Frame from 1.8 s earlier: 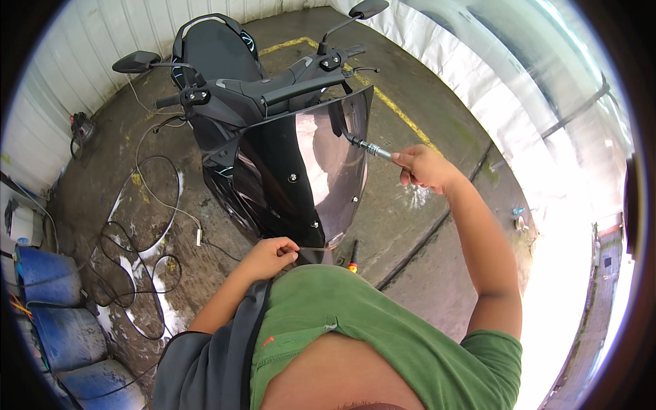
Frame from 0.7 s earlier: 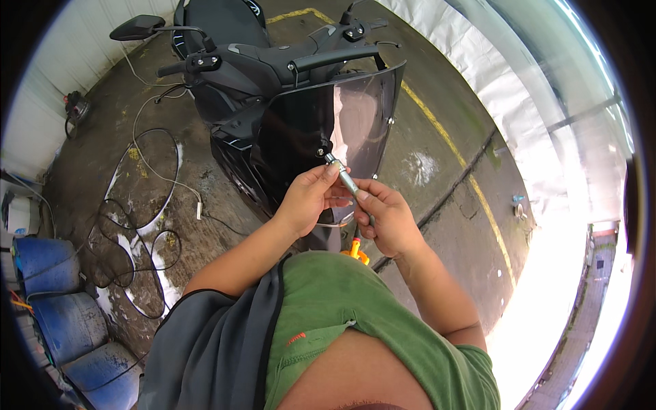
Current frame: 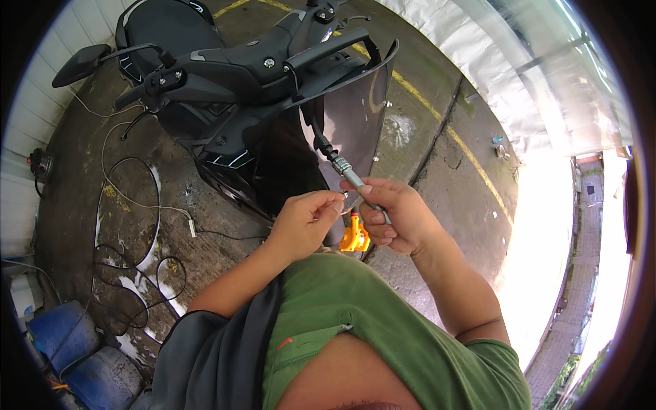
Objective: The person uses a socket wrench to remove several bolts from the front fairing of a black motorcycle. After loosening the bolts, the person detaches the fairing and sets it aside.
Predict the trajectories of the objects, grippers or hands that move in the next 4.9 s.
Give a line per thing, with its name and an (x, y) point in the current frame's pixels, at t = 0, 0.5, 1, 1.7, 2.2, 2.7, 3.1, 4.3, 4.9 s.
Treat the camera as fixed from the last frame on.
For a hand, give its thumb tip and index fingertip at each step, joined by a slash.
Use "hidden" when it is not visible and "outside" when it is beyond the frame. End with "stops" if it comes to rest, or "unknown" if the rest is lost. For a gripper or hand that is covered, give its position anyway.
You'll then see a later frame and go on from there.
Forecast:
silver socket wrench: (358, 184) (356, 190) (337, 175) (346, 183) (359, 177) (371, 171) (378, 187) (364, 182) (365, 185)
left hand: (339, 203)/(342, 198) (341, 187)/(352, 176) (321, 185)/(333, 167) (327, 180)/(336, 162) (332, 170)/(337, 149) (351, 170)/(356, 160) (356, 188)/(361, 171) (356, 172)/(370, 176) (364, 178)/(377, 184)
right hand: (365, 189)/(347, 190) (375, 197)/(375, 190) (370, 243)/(352, 231) (362, 257)/(364, 228) (350, 232)/(355, 218) (379, 179)/(379, 170) (383, 200)/(382, 197) (377, 213)/(384, 199) (380, 212)/(383, 198)

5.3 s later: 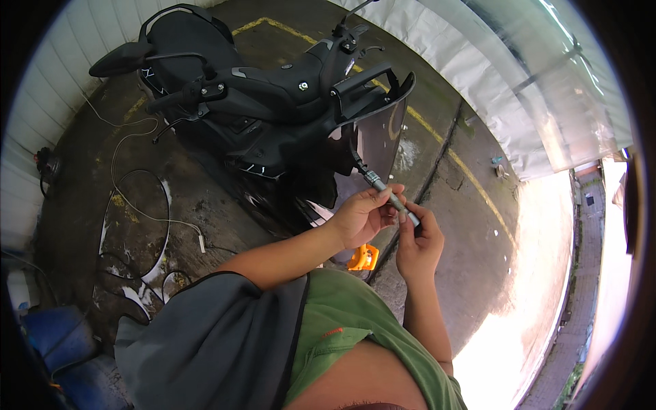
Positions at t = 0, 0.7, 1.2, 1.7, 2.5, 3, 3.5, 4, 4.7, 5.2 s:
left hand: (384, 187)/(398, 191) (384, 191)/(393, 200) (375, 188)/(389, 193) (374, 183)/(385, 190) (377, 183)/(385, 189) (382, 183)/(387, 198) (384, 213)/(390, 202) (375, 200)/(384, 193) (378, 199)/(387, 190) (377, 196)/(388, 190)
right hand: (402, 220)/(405, 208) (400, 218)/(406, 204) (397, 220)/(402, 204) (398, 220)/(403, 206) (392, 222)/(395, 212) (398, 216)/(404, 204) (401, 220)/(401, 210) (389, 211)/(396, 204) (385, 215)/(391, 202) (385, 214)/(388, 206)

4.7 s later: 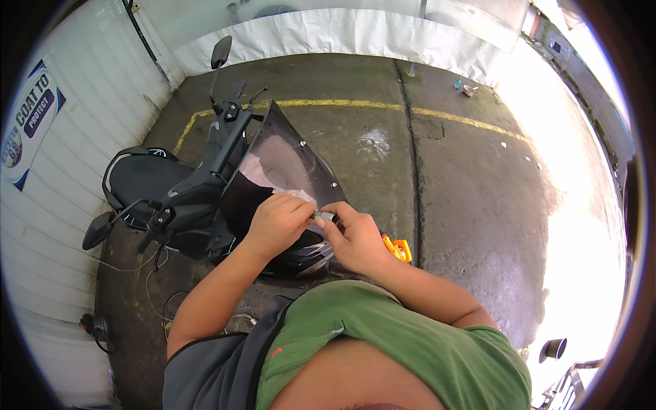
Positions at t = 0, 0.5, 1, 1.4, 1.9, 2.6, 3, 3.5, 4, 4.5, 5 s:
silver socket wrench: (319, 215) (316, 216) (314, 213) (321, 217) (320, 214) (316, 211) (317, 218) (322, 224) (243, 294) (239, 307) (234, 300)
small silver bolt: hidden hidden hidden hidden hidden hidden hidden (283, 205) (283, 205) (284, 204) (283, 237)
left hand: (312, 219)/(314, 207) (310, 217)/(314, 206) (306, 217)/(313, 203) (310, 222)/(313, 212) (310, 221)/(316, 207) (311, 215)/(316, 200) (312, 227)/(313, 205) (293, 229)/(308, 216) (235, 270)/(241, 284) (255, 301)/(254, 312) (256, 294)/(256, 291)
right hand: (323, 229)/(325, 214) (325, 227)/(326, 218) (321, 219)/(325, 214) (324, 227)/(327, 215) (328, 230)/(325, 211) (327, 219)/(324, 211) (327, 221)/(324, 208) (349, 231)/(343, 225) (304, 202)/(307, 213) (295, 202)/(299, 200) (301, 232)/(299, 232)

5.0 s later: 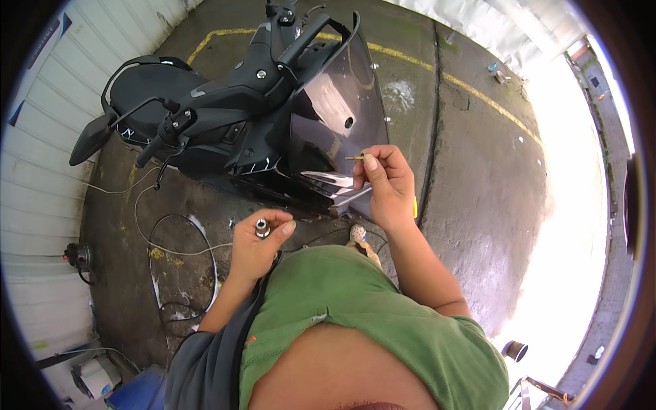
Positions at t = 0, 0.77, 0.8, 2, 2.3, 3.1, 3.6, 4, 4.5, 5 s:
silver socket wrench: (262, 229) (349, 214) (351, 213) (342, 234) (397, 184) (383, 71) (384, 68) stops
small silver bolt: (356, 158) (370, 191) (370, 191) hidden hidden hidden hidden hidden hidden hidden
small silver bolt: (375, 67) (375, 67) (375, 67) (374, 65) (390, 62) (365, 69) stops
left hand: (291, 224)/(290, 220) (372, 205)/(361, 207) (370, 203)/(359, 200) (347, 217)/(353, 226) (372, 160)/(387, 172) (355, 204)/(361, 205) (360, 202)/(361, 202) (364, 200)/(365, 202) (349, 191)/(358, 194) (281, 98)/(268, 118)
right hand: (367, 158)/(362, 158) (362, 185)/(359, 179) (360, 183)/(358, 176) (361, 69)/(369, 74) (412, 189)/(393, 187) (402, 72)/(397, 78) (401, 68)/(392, 67) (403, 71)/(395, 72) (405, 64)/(401, 67) (403, 66)/(397, 65)

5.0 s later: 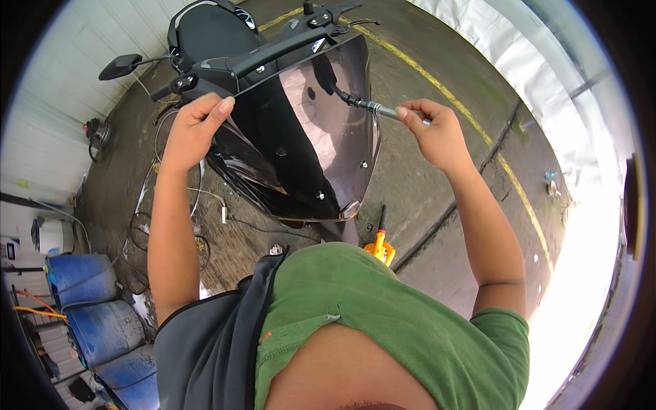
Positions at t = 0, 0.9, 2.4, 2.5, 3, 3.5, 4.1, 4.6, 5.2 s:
silver socket wrench: (387, 112) (404, 168) (262, 226) (265, 233) (378, 212) hidden hidden hidden hidden
left hand: (232, 101)/(223, 114) (237, 97)/(229, 121) (239, 170)/(266, 186) (239, 174)/(257, 192) (201, 136)/(205, 140) (234, 112)/(232, 132) unknown
right hand: (405, 115)/(403, 111) (408, 109)/(407, 121) (264, 219)/(247, 201) (256, 232)/(247, 210) (386, 186)/(379, 192) (373, 159)/(369, 171) stops

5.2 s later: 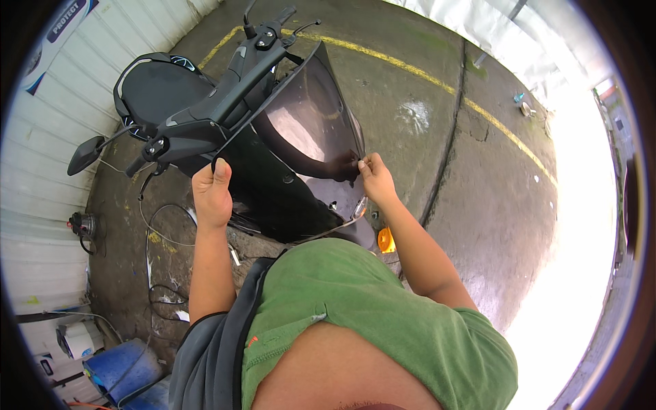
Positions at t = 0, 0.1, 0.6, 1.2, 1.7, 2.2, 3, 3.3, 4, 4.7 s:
left hand: (221, 158)/(222, 185) (224, 158)/(225, 184) (230, 160)/(235, 183) (228, 162)/(232, 184) (221, 156)/(220, 182) (230, 153)/(230, 179) (237, 149)/(241, 174) stops
right hand: (363, 157)/(361, 167) (363, 156)/(361, 168) (365, 155)/(368, 163) (364, 156)/(364, 161) (385, 186)/(382, 191) (342, 197)/(336, 209) (347, 195)/(343, 205) (342, 203)/(347, 204) (347, 196)/(343, 209) (345, 198)/(347, 209)

